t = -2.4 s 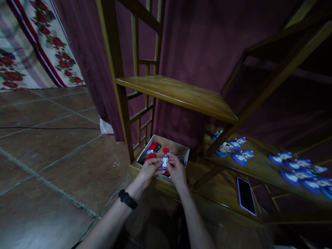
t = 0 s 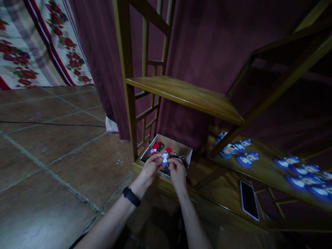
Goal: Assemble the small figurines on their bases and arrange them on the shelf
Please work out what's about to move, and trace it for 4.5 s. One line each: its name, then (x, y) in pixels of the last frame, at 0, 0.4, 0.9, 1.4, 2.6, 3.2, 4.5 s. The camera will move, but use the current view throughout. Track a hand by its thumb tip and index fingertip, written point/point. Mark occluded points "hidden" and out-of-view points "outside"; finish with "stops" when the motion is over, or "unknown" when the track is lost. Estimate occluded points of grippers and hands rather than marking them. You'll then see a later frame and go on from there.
small purple and white figurine on a round base: (165, 159) (164, 160) (165, 165) (166, 167) (167, 163) stops
left hand: (164, 159)/(164, 156) (163, 161)/(163, 159) (165, 165)/(166, 163) (165, 168)/(167, 165) (166, 165)/(169, 160) stops

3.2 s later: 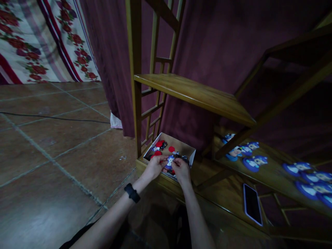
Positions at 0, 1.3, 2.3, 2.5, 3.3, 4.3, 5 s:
small purple and white figurine on a round base: (170, 163) (171, 161) (172, 153) (173, 154) (176, 156) (170, 156) (175, 156)
left hand: (170, 162)/(172, 158) (170, 162)/(172, 160) (170, 157)/(170, 152) (171, 157)/(172, 152) (173, 161)/(172, 150) (167, 155)/(172, 158) (170, 159)/(169, 154)
right hand: (172, 163)/(171, 161) (175, 163)/(173, 162) (174, 160)/(173, 154) (174, 158)/(174, 153) (174, 157)/(175, 153) (176, 160)/(173, 157) (175, 160)/(179, 151)

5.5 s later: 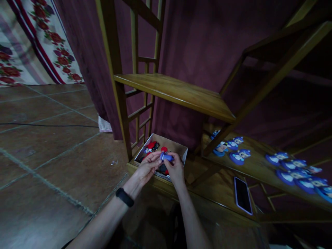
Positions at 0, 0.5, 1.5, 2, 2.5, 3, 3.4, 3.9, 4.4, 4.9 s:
small purple and white figurine on a round base: (167, 158) (167, 158) (166, 158) (161, 158) (159, 159) (162, 157) (163, 157) stops
left hand: (162, 162)/(162, 153) (163, 162)/(162, 153) (162, 161)/(162, 155) (158, 157)/(158, 156) (158, 158)/(158, 158) (161, 159)/(163, 158) (166, 165)/(168, 160) (163, 165)/(164, 157) (163, 165)/(166, 158) (162, 158)/(161, 154)

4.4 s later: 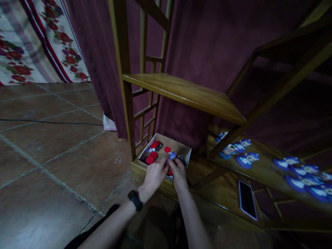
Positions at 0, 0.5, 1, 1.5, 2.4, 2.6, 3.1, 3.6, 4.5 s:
small purple and white figurine on a round base: (171, 157) (169, 158) (168, 160) (168, 159) (167, 158) (168, 158) (167, 160) (169, 159) (167, 162)
left hand: (167, 166)/(170, 158) (166, 158)/(165, 154) (165, 159)/(163, 156) (166, 157)/(164, 155) (165, 158)/(165, 156) (168, 160)/(167, 156) (168, 160)/(167, 161) (168, 160)/(166, 160) (166, 162)/(165, 162)

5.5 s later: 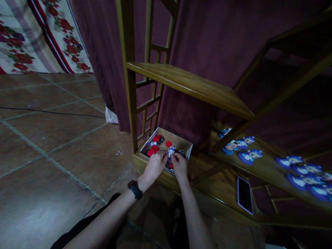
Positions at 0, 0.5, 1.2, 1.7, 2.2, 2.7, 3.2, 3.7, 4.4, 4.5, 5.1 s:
small purple and white figurine on a round base: (171, 152) (173, 152) (177, 154) (169, 151) (171, 152) (170, 153) (170, 152) (174, 153) stops
right hand: (173, 156)/(170, 155) (172, 155)/(172, 154) (174, 156)/(173, 154) (174, 155)/(172, 152) (175, 154)/(173, 154) (173, 155)/(172, 155) (173, 155)/(174, 148) (176, 155)/(176, 149) (174, 156)/(174, 150) stops

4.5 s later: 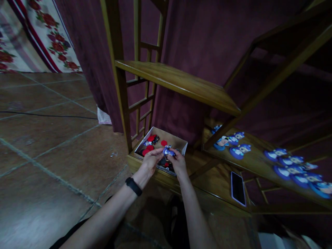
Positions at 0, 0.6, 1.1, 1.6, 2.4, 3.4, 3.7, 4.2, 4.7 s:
left hand: (166, 154)/(165, 149) (165, 155)/(164, 149) (165, 154)/(164, 150) (166, 154)/(165, 151) (167, 157)/(167, 150) (165, 163)/(170, 157) (163, 159)/(167, 154) (168, 157)/(167, 154) (169, 156)/(169, 150)

